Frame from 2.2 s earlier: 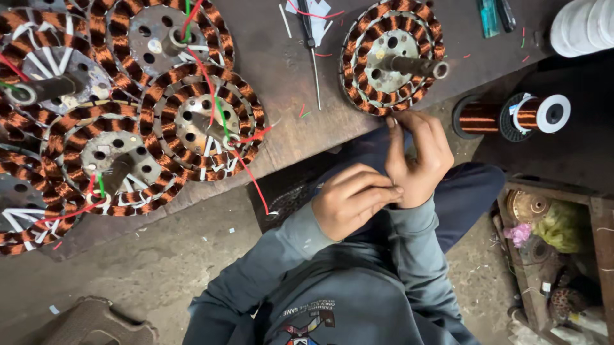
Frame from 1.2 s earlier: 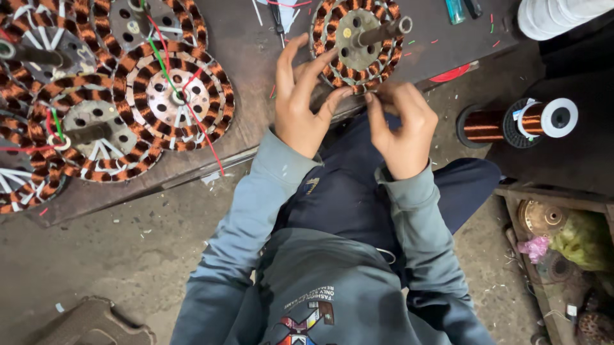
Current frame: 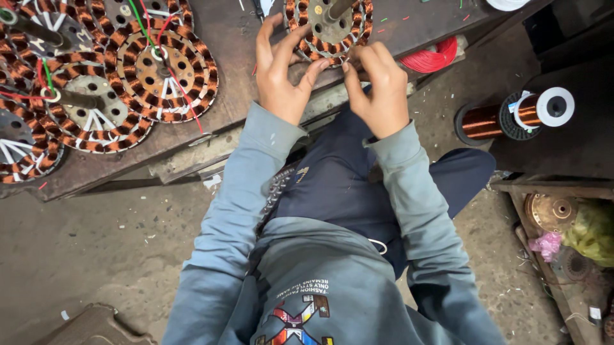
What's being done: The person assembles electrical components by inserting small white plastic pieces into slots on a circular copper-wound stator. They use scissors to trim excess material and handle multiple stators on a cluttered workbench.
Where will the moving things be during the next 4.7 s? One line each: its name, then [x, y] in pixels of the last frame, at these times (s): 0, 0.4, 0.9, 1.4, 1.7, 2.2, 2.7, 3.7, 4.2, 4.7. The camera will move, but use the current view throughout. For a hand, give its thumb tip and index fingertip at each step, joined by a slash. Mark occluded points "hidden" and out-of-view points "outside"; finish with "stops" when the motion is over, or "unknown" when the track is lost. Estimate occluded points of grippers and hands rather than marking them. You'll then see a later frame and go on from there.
copper-wound stator with steel shaft: [328, 15] [327, 19] [322, 11] [325, 8] [326, 12] [328, 17] [333, 15] [337, 10] [345, 9] [345, 3]
left hand: [325, 61]/[306, 26] [325, 59]/[310, 33] [333, 61]/[331, 45] [341, 63]/[338, 52] [341, 70]/[338, 57] [335, 68]/[338, 59] [354, 52]/[350, 30] [357, 45]/[369, 27] [355, 55]/[376, 40] [368, 42]/[382, 21]
right hand: [348, 63]/[351, 54] [349, 64]/[354, 57] [354, 162]/[362, 158] [350, 170]/[359, 178] [356, 170]/[363, 179] outside outside outside outside [418, 27]/[431, 19]

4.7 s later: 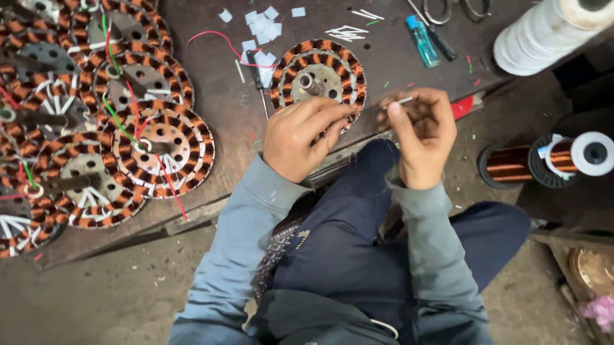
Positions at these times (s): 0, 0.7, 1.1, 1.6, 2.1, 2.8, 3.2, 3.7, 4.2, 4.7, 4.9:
copper-wound stator with steel shaft: [318, 86] [311, 91] [312, 87] [302, 86] [288, 88] [289, 90] [291, 92] [293, 96] [300, 89] [301, 83] [301, 83]
small white plastic sleeve: [400, 102] [413, 134] [420, 154] [359, 131] [364, 112] [417, 122] [385, 132] [418, 118] [423, 176] [386, 138] [396, 128]
left hand: [340, 124]/[350, 108] [326, 129]/[342, 113] [336, 127]/[338, 117] [328, 141]/[337, 132] [322, 125]/[315, 103] [320, 126]/[317, 99] [322, 128]/[319, 100] [322, 133]/[325, 106] [329, 144]/[333, 129] [333, 139]/[334, 125] [333, 139]/[332, 125]
right hand: [393, 105]/[406, 97] [523, 168]/[516, 145] [419, 158]/[428, 150] [351, 132]/[357, 128] [355, 115]/[365, 105] [396, 129]/[412, 114] [377, 129]/[393, 122] [395, 129]/[414, 115] [402, 179]/[416, 163] [382, 140]/[398, 135] [396, 136]/[414, 131]

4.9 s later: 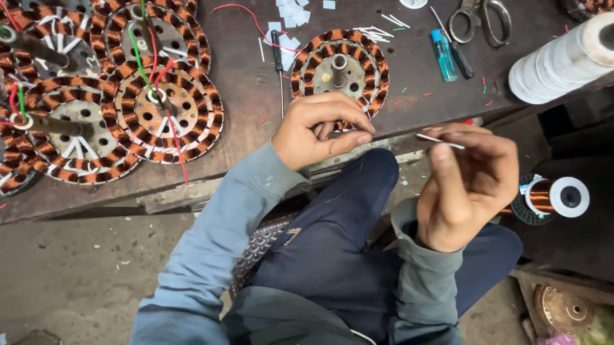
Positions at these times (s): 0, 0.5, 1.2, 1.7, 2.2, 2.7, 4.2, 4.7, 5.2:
small white plastic sleeve: [440, 141] [468, 142] [483, 134] [469, 138] [467, 135] [460, 134] [463, 130] [453, 134] [454, 147]
right hand: [439, 149]/[460, 147] [477, 146]/[485, 143] [506, 139]/[497, 139] [492, 142]/[486, 148] [487, 141]/[484, 145] [482, 138]/[477, 144] [481, 135]/[478, 139] [474, 136]/[475, 139] [466, 150]/[475, 154]

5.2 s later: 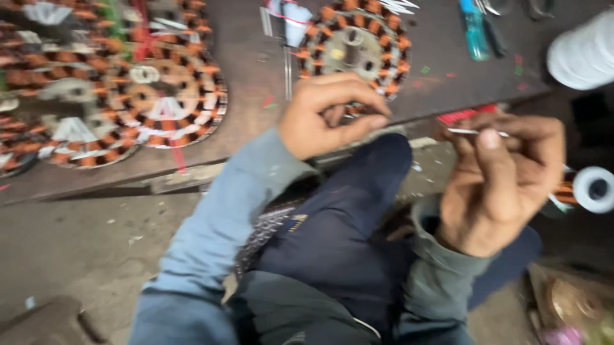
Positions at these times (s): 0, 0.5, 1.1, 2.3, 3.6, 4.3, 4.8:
small white plastic sleeve: [475, 132] [469, 133] hidden [498, 148] [476, 141] [456, 136] [416, 125]
left hand: [377, 123]/[380, 109] [383, 125]/[387, 110] [388, 116]/[394, 102] [420, 166]/[425, 139] [435, 141]/[436, 117] [434, 135]/[438, 118] [403, 151]/[412, 112]
right hand: [489, 136]/[499, 141] [459, 147]/[475, 154] [418, 145]/[449, 141] [480, 139]/[539, 160] [466, 142]/[556, 155] [457, 148]/[492, 139] [451, 168]/[470, 169]

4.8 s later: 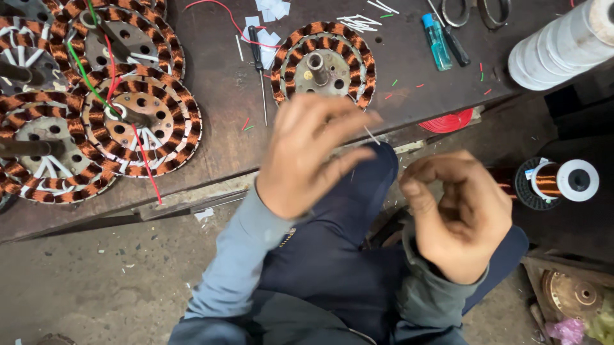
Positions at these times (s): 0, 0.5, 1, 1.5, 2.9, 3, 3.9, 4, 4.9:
copper-wound stator with steel shaft: [323, 73] [323, 73] [323, 73] [323, 73] [298, 90] [298, 90] [302, 91] [302, 92] [313, 96]
small white plastic sleeve: [371, 135] [346, 135] [349, 130] [347, 129] [352, 135] [352, 137] [344, 135] [343, 135] [343, 129]
left hand: [363, 160]/[366, 123] [362, 189]/[358, 170] [360, 186]/[358, 165] [356, 191]/[360, 171] [316, 150]/[321, 133] [316, 152]/[321, 134] [317, 150]/[322, 132] [317, 151]/[323, 133] [329, 151]/[328, 136]
right hand: [407, 174]/[424, 174] [359, 171]/[367, 147] [351, 132]/[358, 128] [351, 127]/[351, 126] [353, 135]/[356, 133] [354, 139]/[355, 133] [347, 140]/[347, 130] [347, 139]/[346, 128] [348, 133]/[350, 121]

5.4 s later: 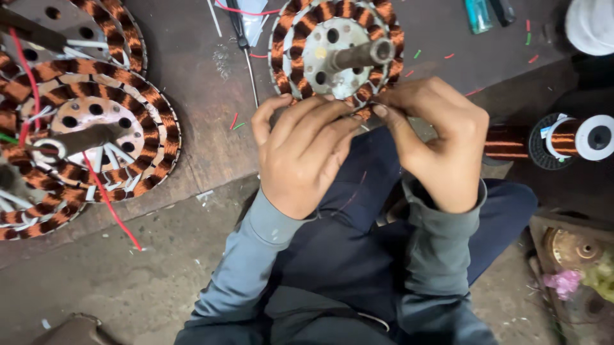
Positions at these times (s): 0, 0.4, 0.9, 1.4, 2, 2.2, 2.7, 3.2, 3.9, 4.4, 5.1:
copper-wound stator with steel shaft: [336, 54] [345, 53] [354, 73] [381, 86] [412, 65] [407, 67] [408, 55] [379, 67] [329, 92] stops
small white plastic sleeve: hidden hidden hidden hidden hidden hidden hidden hidden outside outside [582, 265]
left hand: [351, 136]/[351, 120] [365, 135]/[364, 114] [370, 132]/[360, 126] [283, 141]/[265, 125] [380, 126]/[412, 110] [394, 128]/[410, 110] [394, 121]/[425, 102] [377, 121]/[389, 107] [362, 184]/[362, 168] [445, 223]/[434, 193] [484, 244]/[479, 233]
right hand: [389, 108]/[386, 95] [414, 121]/[426, 102] [434, 144]/[449, 131] [500, 96]/[513, 84] outside outside outside outside outside outside [572, 278]/[581, 264]

